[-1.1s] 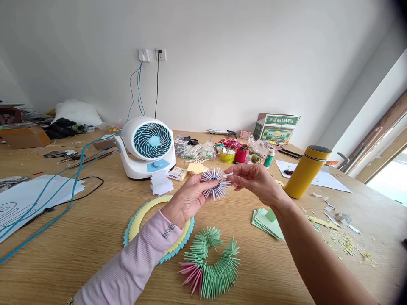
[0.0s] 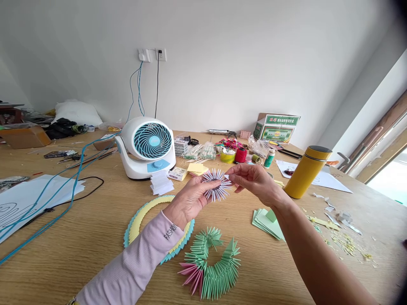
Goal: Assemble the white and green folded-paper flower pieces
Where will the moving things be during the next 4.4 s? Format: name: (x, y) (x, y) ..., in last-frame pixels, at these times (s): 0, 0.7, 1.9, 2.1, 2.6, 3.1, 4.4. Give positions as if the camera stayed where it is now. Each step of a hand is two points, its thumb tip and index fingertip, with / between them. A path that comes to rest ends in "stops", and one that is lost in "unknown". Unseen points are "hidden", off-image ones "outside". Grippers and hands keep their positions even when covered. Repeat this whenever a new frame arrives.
right hand: (228, 177)/(226, 179) (227, 179)/(225, 180) (229, 176)/(226, 175) (228, 177)/(225, 175) (227, 176)/(225, 176) (232, 172)/(231, 172) (233, 176)/(230, 174)

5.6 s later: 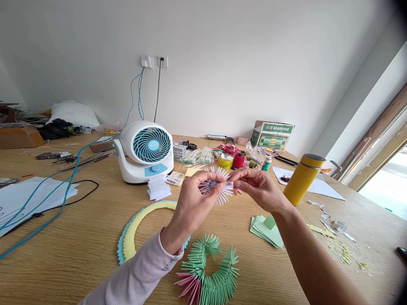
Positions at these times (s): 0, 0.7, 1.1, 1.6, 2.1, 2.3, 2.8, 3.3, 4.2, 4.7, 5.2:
left hand: (227, 183)/(226, 181) (225, 182)/(226, 181) (222, 182)/(225, 181) (222, 181)/(221, 180) (224, 185)/(222, 182) (225, 184)/(222, 181) (227, 185)/(223, 183) (225, 184)/(224, 181) (222, 177)/(217, 164) (217, 172)/(204, 158) (219, 174)/(217, 170)
right hand: (235, 183)/(231, 182) (233, 185)/(229, 181) (232, 184)/(228, 183) (229, 182)/(229, 178) (232, 183)/(229, 184) (232, 184)/(229, 182) (230, 184)/(227, 183) (230, 184)/(229, 175) (230, 179)/(230, 176) (227, 177)/(222, 176) (219, 181)/(217, 180)

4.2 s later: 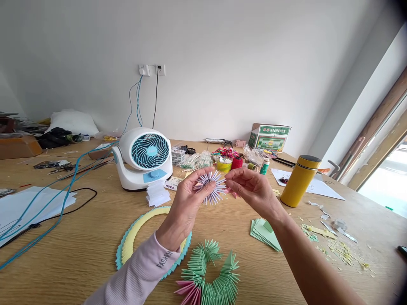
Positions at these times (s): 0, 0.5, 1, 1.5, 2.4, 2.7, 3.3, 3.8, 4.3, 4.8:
white folded-paper flower: (211, 186) (211, 183) (211, 185) (216, 195) (219, 202) (220, 203) (222, 196) (225, 194) (218, 198) (214, 210)
left hand: (219, 182)/(214, 168) (214, 177)/(202, 163) (216, 178)/(214, 174) (222, 187)/(220, 185) (228, 198)/(223, 190) (227, 202)/(224, 192) (228, 199)/(227, 189) (230, 200)/(229, 189) (227, 196)/(220, 185) (219, 208)/(215, 197)
right hand: (227, 183)/(227, 180) (224, 181)/(219, 180) (217, 185)/(215, 184) (217, 198)/(218, 189) (221, 205)/(224, 197) (222, 205)/(226, 197) (229, 199)/(229, 193) (234, 196)/(232, 192) (241, 191)/(237, 185) (242, 192)/(242, 194)

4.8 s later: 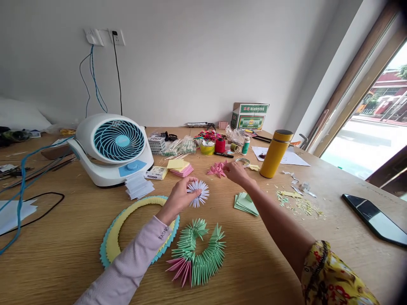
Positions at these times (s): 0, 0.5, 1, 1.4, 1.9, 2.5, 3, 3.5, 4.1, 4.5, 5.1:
white folded-paper flower: (198, 192) (196, 191) (198, 186) (198, 184) (202, 186) (200, 185) (200, 184) stops
small pink folded-paper piece: (224, 170) (214, 169) (209, 172) (211, 168) stops
left hand: (203, 190)/(198, 181) (201, 189)/(197, 179) (205, 182)/(201, 171) (205, 180)/(202, 170) (209, 182)/(208, 173) (209, 181)/(205, 172) (199, 169)/(201, 166) (200, 168)/(203, 171) (198, 169)/(201, 166) (199, 168)/(200, 163) (198, 167)/(202, 168)
right hand: (225, 172)/(225, 173) (213, 170)/(214, 172) (211, 169)/(211, 170) (213, 166)/(210, 166) (214, 165)/(211, 168) (215, 165)/(213, 164) (212, 167)/(212, 167) stops

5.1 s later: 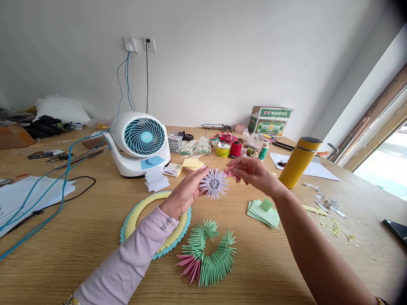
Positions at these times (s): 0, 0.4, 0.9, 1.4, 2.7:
white folded-paper flower: (214, 183) (214, 181) (213, 180) (210, 187) (205, 200)
small pink folded-paper piece: (227, 171) (227, 173) (227, 173) (225, 194) (213, 180)
left hand: (215, 168)/(219, 169) (223, 181)/(219, 170) (220, 182)/(218, 172) (213, 192)/(213, 181) (218, 184)/(216, 183)
right hand: (230, 170)/(228, 169) (228, 174)/(226, 174) (228, 176)/(226, 175) (228, 196)/(226, 196) (216, 177)/(215, 174)

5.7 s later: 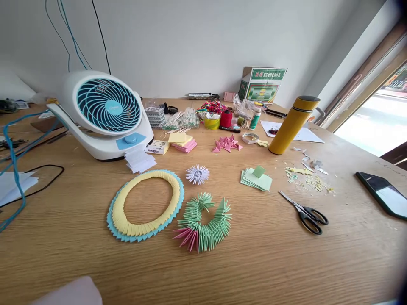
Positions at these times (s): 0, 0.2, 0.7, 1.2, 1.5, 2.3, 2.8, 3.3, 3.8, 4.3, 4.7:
white folded-paper flower: (197, 175) (197, 175) (197, 175) (197, 175) (197, 175) (208, 146) (201, 139) (201, 134) (200, 137) stops
small pink folded-paper piece: hidden hidden hidden hidden (148, 97) (187, 150) (202, 170) stops

